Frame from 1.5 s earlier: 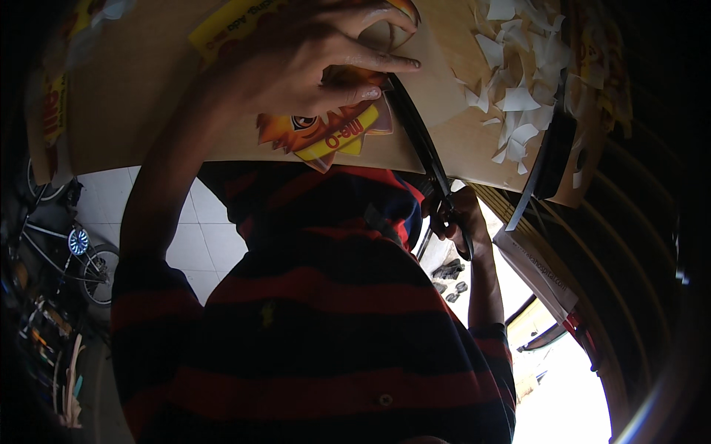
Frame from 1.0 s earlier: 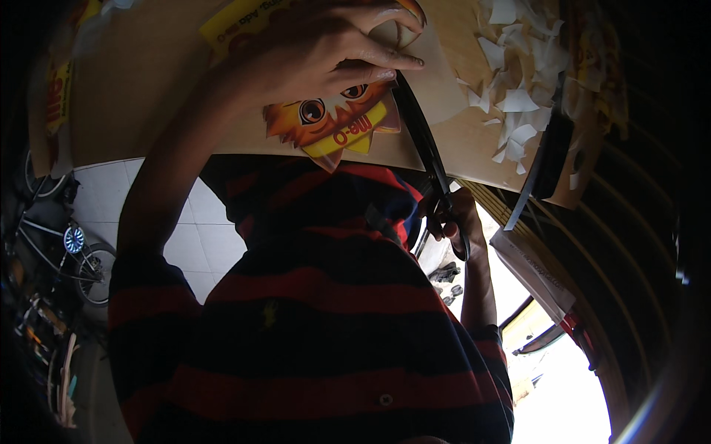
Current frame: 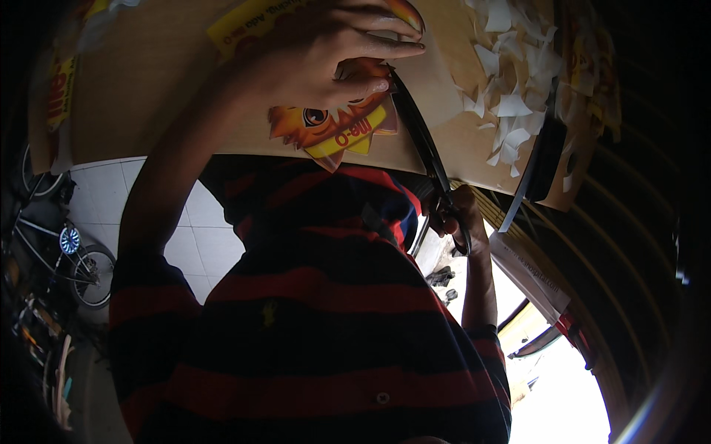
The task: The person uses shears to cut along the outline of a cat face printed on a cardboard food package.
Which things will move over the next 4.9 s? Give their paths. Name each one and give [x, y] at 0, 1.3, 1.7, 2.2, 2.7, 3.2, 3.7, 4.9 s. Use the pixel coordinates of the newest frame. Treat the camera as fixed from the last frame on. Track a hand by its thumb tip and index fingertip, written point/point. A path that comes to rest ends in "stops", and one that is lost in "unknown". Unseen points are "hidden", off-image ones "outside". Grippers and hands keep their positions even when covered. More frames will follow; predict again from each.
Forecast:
large black shears: [435, 169] [446, 170] [454, 169] [452, 169] [452, 169] [452, 169] [452, 165] [412, 183]
yellow Me-O cat print cutout: [322, 67] [318, 51] [316, 52] [314, 52] [312, 52] [311, 53] [311, 53] [329, 67]
left hand: [384, 87]/[418, 58] [360, 92]/[380, 93] [356, 95]/[378, 92] [353, 98]/[373, 95] [354, 96]/[371, 94] [353, 101]/[381, 92] [349, 102]/[387, 89] [385, 98]/[424, 58]
right hand: [444, 228]/[430, 218] [471, 235]/[456, 213] [485, 230]/[463, 210] [487, 232]/[463, 210] [490, 229]/[467, 211] [498, 230]/[468, 211] [497, 228]/[467, 205] [421, 249]/[391, 236]

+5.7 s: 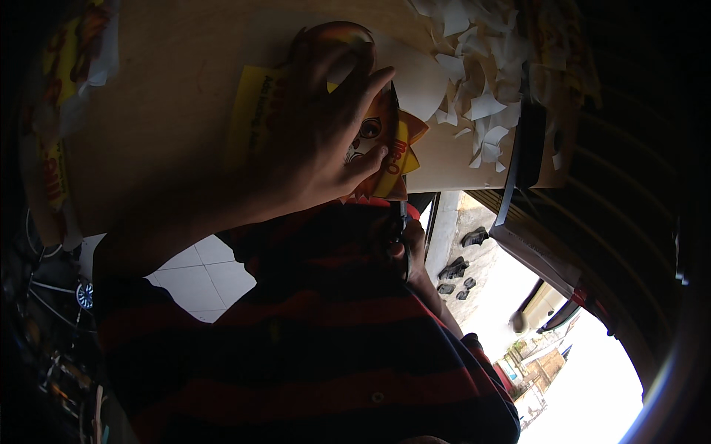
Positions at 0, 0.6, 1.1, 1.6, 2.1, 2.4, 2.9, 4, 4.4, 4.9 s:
large black shears: [401, 194] [400, 192] [412, 189] [415, 184] [427, 172] [439, 167] [432, 163] [452, 152] [458, 137] [464, 119]
yellow Me-O cat print cutout: [324, 122] [324, 121] [323, 110] [305, 94] [283, 94] [286, 95] [282, 95] [284, 98] stops
left hand: [378, 145]/[390, 73] [373, 146]/[388, 73] [369, 140]/[385, 62] [337, 126]/[392, 67] [343, 111]/[376, 87] [345, 107]/[354, 92] [359, 111]/[370, 91] [356, 104]/[350, 89] [351, 106]/[340, 94] [347, 112]/[342, 101]
right hand: [393, 250]/[375, 241] [388, 247]/[373, 237] [413, 248]/[394, 239] [423, 243]/[412, 237] [453, 227]/[437, 220] [461, 227]/[455, 206] [476, 225]/[448, 210] [477, 206]/[461, 176] [494, 188]/[477, 159] [507, 158]/[493, 143]

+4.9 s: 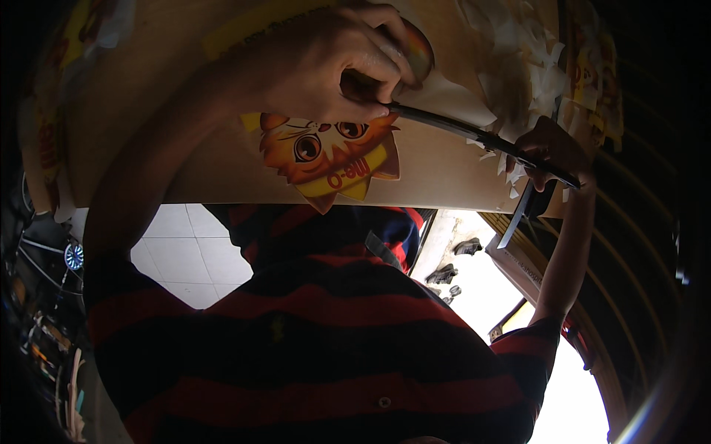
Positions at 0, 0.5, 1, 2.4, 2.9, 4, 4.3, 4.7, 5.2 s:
large black shears: [489, 140] [490, 135] [493, 131] [417, 195] [411, 217] [429, 207] stops
yellow Me-O cat print cutout: [311, 91] [311, 91] [311, 90] [311, 103] [313, 108] [312, 120] stops
left hand: [378, 115]/[375, 102] [373, 118]/[378, 105] [375, 123]/[384, 104] [380, 184]/[389, 100] [350, 188]/[353, 163] [357, 180]/[351, 171] [352, 181]/[351, 172] [356, 169]/[358, 161] [355, 166]/[373, 146]
right hand: [524, 187]/[513, 170] [521, 166]/[516, 165] [526, 160]/[518, 156] [450, 263]/[410, 250] [430, 284]/[409, 263] [447, 269]/[439, 244] [444, 271]/[438, 244] [445, 268]/[445, 242] [444, 267]/[437, 243]

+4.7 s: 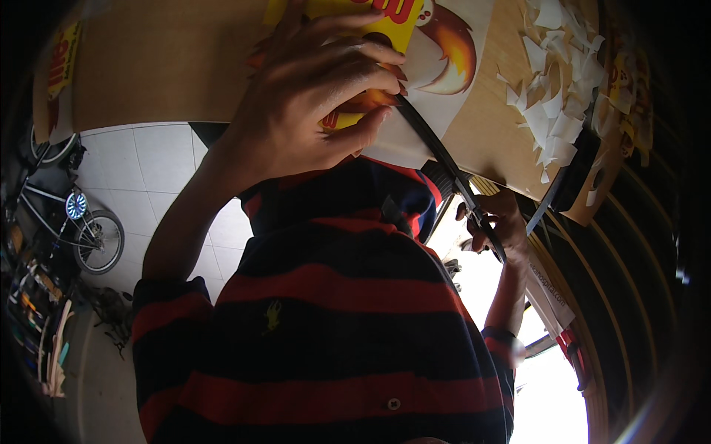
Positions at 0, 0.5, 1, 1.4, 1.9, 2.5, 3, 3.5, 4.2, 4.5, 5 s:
large black shears: [455, 178] [451, 175] [431, 189] [427, 185] [425, 180] [419, 177] [419, 178] [424, 179] [407, 180] [403, 178] [412, 183]
left hand: [379, 109]/[383, 97] [378, 105]/[403, 80] [379, 94]/[407, 56] [388, 109]/[412, 61] [390, 108]/[404, 67] [393, 102]/[392, 92] [405, 115]/[404, 98] [397, 103]/[400, 83] [389, 105]/[395, 87] stops
right hand: [461, 249]/[464, 220] [462, 245]/[456, 220] [456, 268]/[412, 241] [444, 261]/[414, 234] [436, 255]/[408, 223] [427, 256]/[405, 222] [424, 254]/[394, 222] [436, 253]/[394, 223] [401, 249]/[393, 219] [385, 247]/[399, 219] [405, 263]/[401, 225]

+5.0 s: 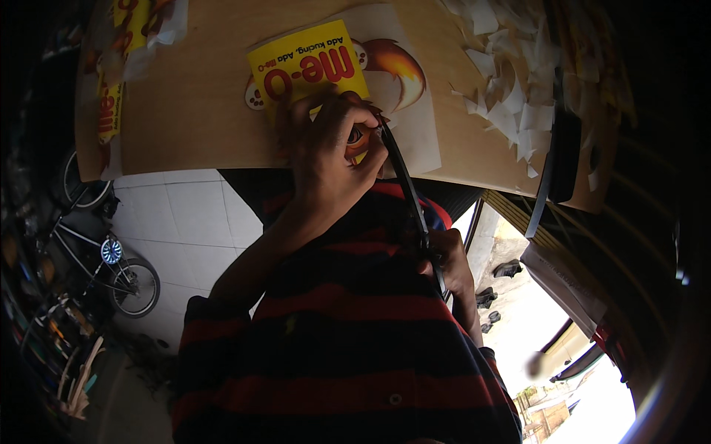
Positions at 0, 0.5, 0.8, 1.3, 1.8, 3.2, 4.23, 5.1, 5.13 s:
large black shears: [413, 204] [414, 192] [417, 189] [418, 183] [414, 178] [410, 177] [432, 181] [440, 173] [440, 174]
yellow Me-O cat print cutout: [319, 100] [319, 97] [322, 97] [327, 104] [332, 110] [340, 125] [313, 80] [324, 73] [324, 73]
left hand: [371, 135]/[371, 122] [384, 149]/[376, 121] [392, 174]/[382, 126] [384, 159]/[378, 147] [371, 133]/[385, 108] [390, 155]/[400, 119] [355, 124]/[368, 64] [354, 115]/[379, 81] [354, 116]/[380, 80]
right hand: [414, 273]/[412, 246] [423, 258]/[403, 238] [435, 250]/[399, 236] [422, 246]/[404, 236] [414, 237]/[403, 233] [406, 232]/[384, 221] [450, 243]/[437, 232] [452, 236]/[451, 221] [452, 236]/[451, 222]

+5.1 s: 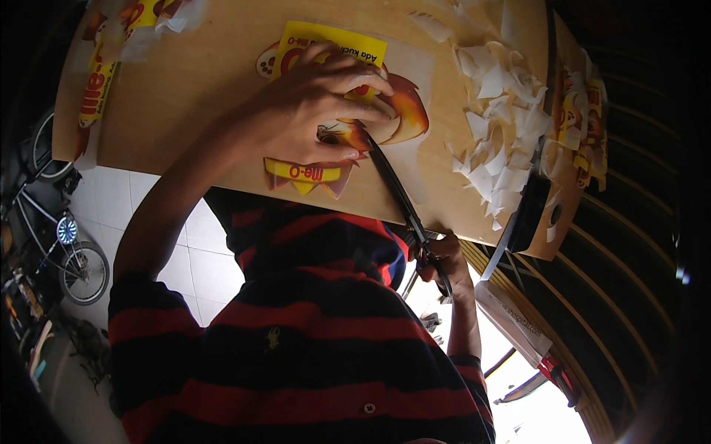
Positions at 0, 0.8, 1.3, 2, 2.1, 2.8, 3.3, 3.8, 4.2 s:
large black shears: [411, 216] [416, 220] [412, 220] [409, 222] [408, 223] [406, 228] [409, 224] [407, 223] [399, 230]
yellow Me-O cat print cutout: [325, 104] [328, 102] [329, 102] [331, 102] [332, 103] [334, 121] [336, 119] [335, 120] [326, 139]
left hand: [345, 153]/[378, 124] [342, 153]/[382, 131] [341, 152]/[385, 131] [359, 155]/[414, 107] [362, 153]/[417, 110] [361, 178]/[405, 135] [363, 178]/[405, 135] [365, 179]/[407, 137] [380, 183]/[403, 128]
right hand: [416, 276]/[414, 260] [435, 282]/[422, 270] [425, 282]/[413, 268] [429, 286]/[406, 269] [428, 288]/[407, 271] [420, 285]/[409, 270] [417, 282]/[417, 267] [414, 284]/[412, 264] [411, 290]/[388, 271]

